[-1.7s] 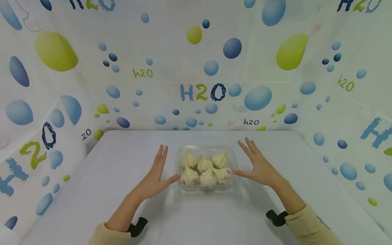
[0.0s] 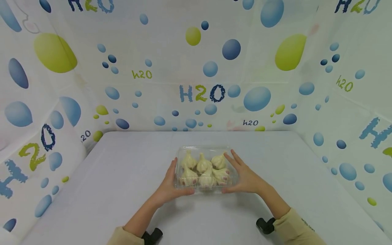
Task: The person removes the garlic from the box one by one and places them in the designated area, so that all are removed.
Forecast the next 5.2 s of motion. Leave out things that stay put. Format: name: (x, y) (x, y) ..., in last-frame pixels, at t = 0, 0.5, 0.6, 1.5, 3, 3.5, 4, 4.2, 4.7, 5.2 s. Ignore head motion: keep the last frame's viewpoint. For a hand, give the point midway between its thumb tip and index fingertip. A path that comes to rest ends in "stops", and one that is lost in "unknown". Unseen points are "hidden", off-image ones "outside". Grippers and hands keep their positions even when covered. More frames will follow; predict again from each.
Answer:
clear plastic clamshell box: (206, 169) (205, 169) (205, 169) (205, 169) (206, 168) (206, 167) (205, 166) (205, 165) (205, 160) (204, 155)
right hand: (219, 171) (219, 171) (219, 171) (222, 172) (222, 167) (221, 163) (221, 157) (223, 149) (224, 135) (225, 127)

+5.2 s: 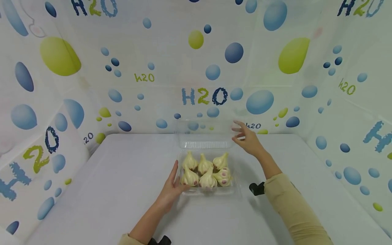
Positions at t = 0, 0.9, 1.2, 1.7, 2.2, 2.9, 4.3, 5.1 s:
right hand: (227, 130) (226, 133) (224, 137) (224, 141) (225, 142) (225, 140) (199, 147) (189, 151)

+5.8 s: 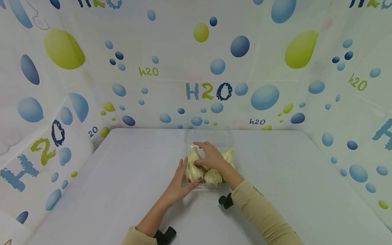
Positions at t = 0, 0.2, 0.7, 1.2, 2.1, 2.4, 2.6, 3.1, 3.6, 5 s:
white garlic bulb: (194, 158) (194, 158) (194, 158) (194, 158) (194, 153) (194, 151) (194, 151) (199, 147) (206, 145) (231, 146)
right hand: (189, 153) (188, 154) (187, 156) (188, 156) (187, 151) (187, 149) (187, 148) (192, 144) (200, 142) (226, 143)

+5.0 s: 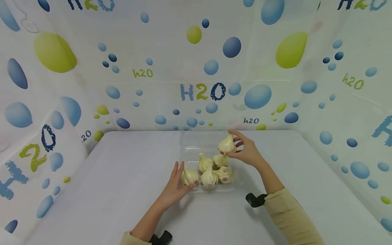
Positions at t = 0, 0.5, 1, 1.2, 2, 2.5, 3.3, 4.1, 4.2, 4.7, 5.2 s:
white garlic bulb: (227, 146) (237, 145) (242, 147) (244, 148) (246, 154) (244, 155) stops
right hand: (222, 142) (233, 142) (238, 144) (240, 144) (242, 150) (240, 152) (242, 151) (243, 148) (243, 147) (237, 143) (229, 143)

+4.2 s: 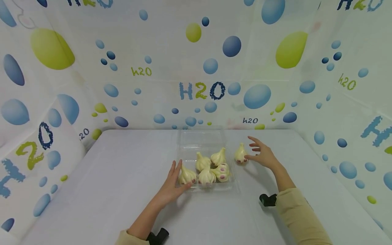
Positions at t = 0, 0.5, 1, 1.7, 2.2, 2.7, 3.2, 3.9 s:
right hand: (242, 146) (236, 142) (227, 141) (216, 144) (209, 147) (203, 149) (201, 150) (193, 157)

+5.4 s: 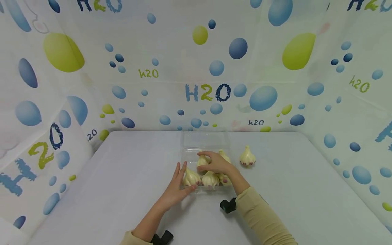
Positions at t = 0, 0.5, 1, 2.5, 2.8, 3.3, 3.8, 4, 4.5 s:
white garlic bulb: (203, 163) (204, 163) (206, 160) (226, 150) (236, 148) (245, 149) (258, 149) (262, 149) (264, 150)
right hand: (193, 161) (194, 162) (197, 157) (220, 146) (230, 144) (240, 143) (254, 144) (258, 144) (260, 145)

